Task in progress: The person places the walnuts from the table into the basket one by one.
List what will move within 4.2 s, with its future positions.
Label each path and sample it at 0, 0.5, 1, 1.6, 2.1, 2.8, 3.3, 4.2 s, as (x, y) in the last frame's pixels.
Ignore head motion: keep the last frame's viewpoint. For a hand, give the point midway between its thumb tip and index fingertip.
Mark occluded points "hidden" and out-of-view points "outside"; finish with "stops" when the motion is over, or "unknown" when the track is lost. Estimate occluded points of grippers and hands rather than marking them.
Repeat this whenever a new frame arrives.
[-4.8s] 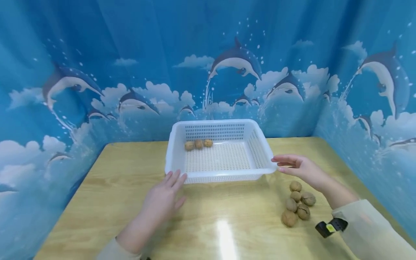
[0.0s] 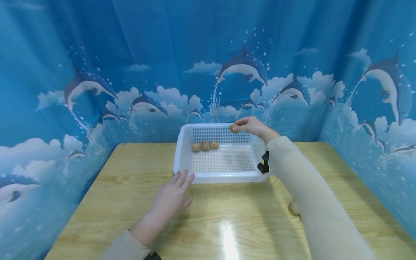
brown walnut: (234, 129) (231, 135) (224, 144) stops
right hand: (233, 126) (229, 133) (221, 143) (233, 127) (249, 131) (283, 157) (297, 171) (299, 185)

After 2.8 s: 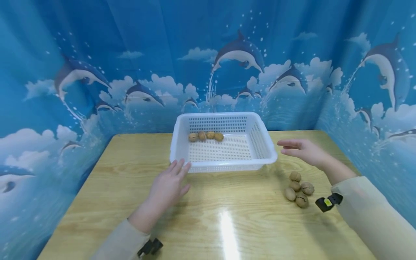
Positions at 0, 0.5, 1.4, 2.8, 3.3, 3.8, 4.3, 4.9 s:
light tan walnut: (295, 177) (295, 177) (295, 176) (289, 153) (281, 146) (269, 140) (258, 131) (249, 119)
right hand: (279, 146) (293, 160) (295, 174) (290, 151) (282, 144) (269, 138) (257, 130) (248, 117)

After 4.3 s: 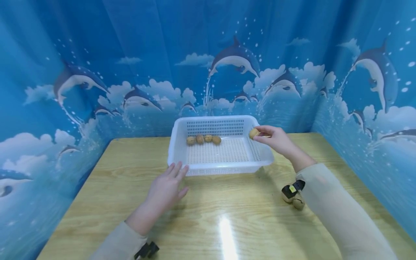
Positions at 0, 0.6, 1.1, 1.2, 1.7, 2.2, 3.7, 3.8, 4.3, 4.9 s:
light tan walnut: (254, 134) (246, 122) (236, 116) (235, 115) (230, 113) (229, 127) (231, 138) stops
right hand: (254, 132) (244, 120) (235, 115) (234, 114) (228, 112) (227, 126) (236, 112) (239, 114) (256, 133) (283, 157)

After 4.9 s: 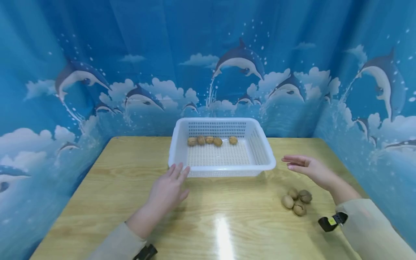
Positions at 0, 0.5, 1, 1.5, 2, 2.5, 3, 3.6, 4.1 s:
cracked walnut: (305, 196) (305, 196) (305, 196) (304, 195) (304, 182) (297, 173) (287, 159) (270, 146) (258, 129)
right hand: (285, 162) (302, 178) (304, 189) (303, 193) (303, 180) (296, 171) (286, 157) (268, 144) (256, 125)

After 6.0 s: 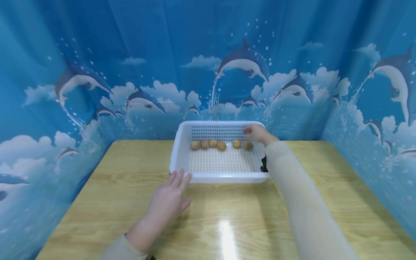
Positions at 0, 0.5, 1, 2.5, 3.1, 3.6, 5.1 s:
small tan walnut: (301, 202) (301, 202) (301, 202) (301, 189) (275, 154) (247, 131) (196, 149)
right hand: (243, 133) (261, 120) (291, 154) (299, 186) (275, 150) (245, 129) (195, 145)

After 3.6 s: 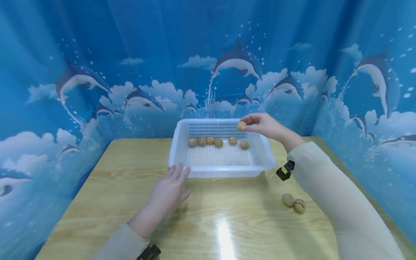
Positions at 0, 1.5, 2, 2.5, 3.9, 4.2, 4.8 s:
small tan walnut: (242, 126) (194, 144) (194, 151) stops
pale oval walnut: (288, 200) (288, 200) (288, 200) (288, 200) (288, 200) (288, 198) (290, 175)
right hand: (240, 124) (192, 141) (203, 129) (238, 135) (288, 193) (286, 197) (289, 173)

